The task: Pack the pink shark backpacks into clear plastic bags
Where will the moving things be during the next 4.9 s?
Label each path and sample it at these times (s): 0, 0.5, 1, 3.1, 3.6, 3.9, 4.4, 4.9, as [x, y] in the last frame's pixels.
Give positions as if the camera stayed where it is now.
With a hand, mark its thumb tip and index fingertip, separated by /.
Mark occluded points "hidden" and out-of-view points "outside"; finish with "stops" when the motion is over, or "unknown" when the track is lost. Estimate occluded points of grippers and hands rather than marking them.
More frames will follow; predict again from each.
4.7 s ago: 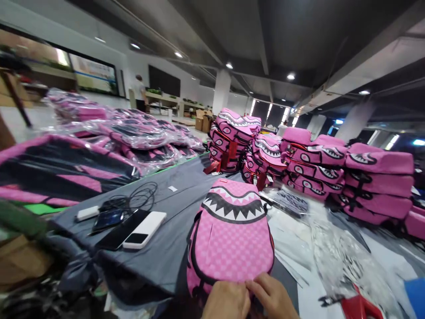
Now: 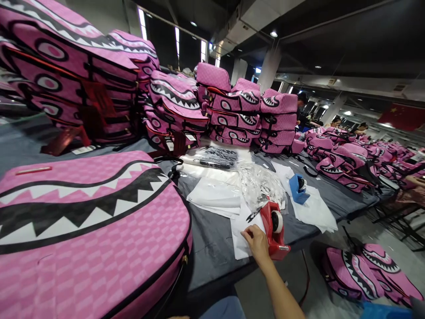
pink shark backpack: [86, 235] [86, 235] [86, 235] [86, 235] [89, 249] [94, 248] [26, 271] [35, 272]
white tissue paper sheet: [243, 237] [209, 289] outside [162, 312] outside [154, 315] outside outside
right hand: [241, 229]/[244, 237] [199, 299]/[196, 281] [171, 304]/[168, 299] [183, 283]/[178, 281] [188, 283]/[184, 282] [189, 281]/[186, 278] [127, 312]/[145, 270] outside/[163, 283]

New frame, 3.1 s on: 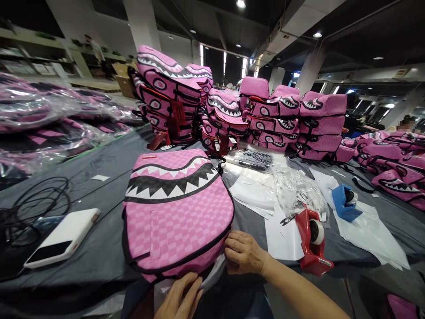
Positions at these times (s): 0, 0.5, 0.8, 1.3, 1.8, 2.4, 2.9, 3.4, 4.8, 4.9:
pink shark backpack: [177, 208] [176, 210] [178, 210] [160, 209] [161, 212] [157, 211] [167, 212] [175, 213] stops
white tissue paper sheet: [210, 276] [205, 279] [207, 275] [181, 252] [190, 267] [195, 267] [202, 269] [205, 278] [212, 271] [210, 268]
right hand: [224, 262]/[220, 258] [227, 264]/[224, 261] [228, 262]/[226, 259] [206, 252]/[210, 232] [207, 268]/[217, 249] [217, 245]/[218, 249] [222, 242]/[221, 251] [216, 259]/[220, 254] [223, 258]/[224, 255] [225, 255]/[222, 252]

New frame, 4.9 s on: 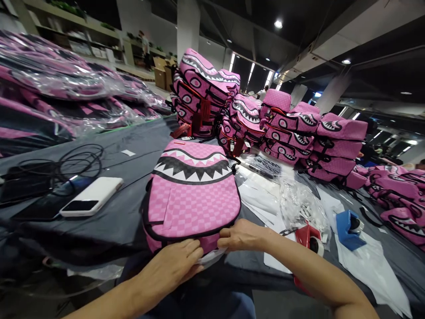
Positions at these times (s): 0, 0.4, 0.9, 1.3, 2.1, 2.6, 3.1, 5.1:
white tissue paper sheet: [210, 258] [207, 260] [215, 255] [215, 251] [194, 263] [197, 262] [195, 265] hidden
left hand: [200, 259]/[197, 263] [192, 272]/[203, 273] [191, 278]/[208, 268] [203, 262]/[199, 268] [158, 265]/[179, 260] [164, 265]/[183, 265] [158, 278]/[178, 281] unknown
right hand: [225, 251]/[223, 247] [223, 248]/[223, 250] [226, 247]/[229, 241] [232, 226]/[229, 235] [204, 266]/[213, 262] [211, 260]/[215, 259] [199, 275]/[214, 263] [325, 278]/[322, 288]

